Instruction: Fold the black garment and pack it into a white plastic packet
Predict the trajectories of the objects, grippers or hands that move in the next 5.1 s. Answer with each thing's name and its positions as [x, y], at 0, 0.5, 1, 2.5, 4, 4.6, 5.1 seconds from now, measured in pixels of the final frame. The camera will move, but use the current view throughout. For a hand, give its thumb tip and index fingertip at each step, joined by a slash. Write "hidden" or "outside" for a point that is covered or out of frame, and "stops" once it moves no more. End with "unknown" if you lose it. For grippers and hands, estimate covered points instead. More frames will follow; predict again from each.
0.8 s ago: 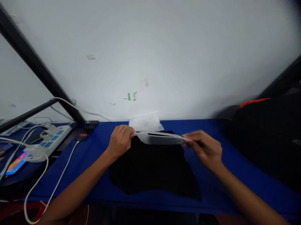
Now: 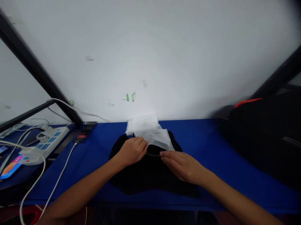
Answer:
white translucent plastic packet: [154, 138] [152, 134] [150, 131] [144, 125] stops
black garment: [154, 150] [152, 149] [157, 158] [154, 149] [149, 151] [153, 148] [153, 152]
left hand: [148, 145]/[145, 147] [148, 145]/[147, 145] [133, 132]/[143, 124] [144, 160]/[148, 134] [123, 136]/[125, 128] [143, 156]/[141, 147] [137, 135]/[137, 136]
right hand: [168, 162]/[160, 159] [157, 148]/[151, 142] [169, 170]/[159, 168] [176, 153]/[167, 147] [179, 147]/[173, 144] [170, 133]/[167, 133] [170, 131]/[168, 131]

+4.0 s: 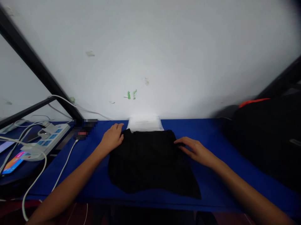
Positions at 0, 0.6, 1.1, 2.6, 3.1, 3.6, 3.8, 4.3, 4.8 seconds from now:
black garment: [150, 150] [154, 147] [154, 151] [151, 160] [153, 157] stops
left hand: [123, 134]/[125, 126] [144, 154]/[142, 146] [138, 133]/[138, 134] [139, 178]/[139, 148] [145, 175]/[143, 147] [150, 165]/[150, 141] [151, 163]/[150, 141] [150, 158]/[150, 140] [150, 158]/[150, 140]
right hand: [180, 147]/[175, 144] [171, 133]/[169, 132] [171, 130]/[169, 130] [160, 182]/[157, 150] [166, 182]/[161, 152] [157, 169]/[152, 142] [156, 168]/[152, 142] [156, 163]/[154, 142] [156, 162]/[154, 142]

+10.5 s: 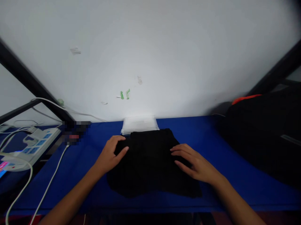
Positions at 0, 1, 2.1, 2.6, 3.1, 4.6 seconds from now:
white translucent plastic packet: [140, 124] [140, 124] [139, 128] [145, 138] [151, 144] [144, 154]
black garment: [150, 154] [158, 156] [158, 159] [151, 156] [152, 165] hidden
left hand: [126, 148]/[126, 139] [144, 158]/[145, 154] [131, 135]/[138, 128] [137, 160]/[154, 145] [141, 172]/[158, 152] [129, 156]/[132, 158]
right hand: [178, 162]/[171, 157] [177, 161]/[171, 156] [176, 167]/[155, 154] [160, 159]/[150, 147] [153, 159]/[150, 155] [153, 161]/[143, 145]

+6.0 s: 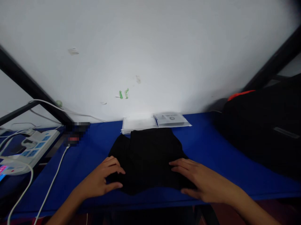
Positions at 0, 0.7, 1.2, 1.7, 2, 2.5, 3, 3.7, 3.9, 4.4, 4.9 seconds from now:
black garment: [150, 159] [151, 158] [151, 154] [152, 156] [153, 159] [149, 158] [147, 159] [144, 156] [148, 154] stops
left hand: [121, 181]/[124, 176] [126, 139]/[129, 132] [133, 141]/[136, 140] [132, 151]/[136, 152] [133, 160]/[137, 158] [120, 142]/[119, 140] [119, 160]/[117, 159] [112, 139]/[107, 133] [129, 140]/[129, 130] [126, 146]/[122, 142] [123, 141]/[122, 139]
right hand: [183, 190]/[172, 173] [171, 137]/[168, 132] [164, 135]/[158, 131] [167, 138]/[166, 139] [176, 149]/[171, 148] [177, 160]/[172, 158] [176, 157]/[171, 155] [173, 168]/[166, 159] [173, 168]/[167, 159] [175, 167]/[168, 158] [177, 165]/[171, 156]

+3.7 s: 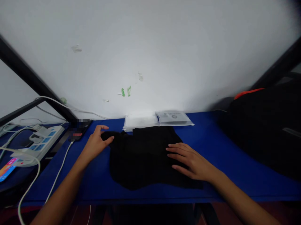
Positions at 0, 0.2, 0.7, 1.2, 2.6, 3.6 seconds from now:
black garment: [145, 153] [149, 152] [148, 152] [149, 151] [163, 157] [155, 153]
white translucent plastic packet: [141, 121] [141, 121] [141, 121] [141, 121] [143, 120] [149, 136]
left hand: [114, 136]/[109, 130] [131, 137]/[130, 127] [127, 143]/[124, 139] [125, 138]/[124, 136] [136, 124]/[139, 125] [145, 151]/[155, 144]
right hand: [174, 166]/[167, 157] [174, 166]/[168, 157] [176, 165]/[169, 156] [178, 163]/[172, 154] [181, 164]/[161, 154] [165, 154]/[154, 146]

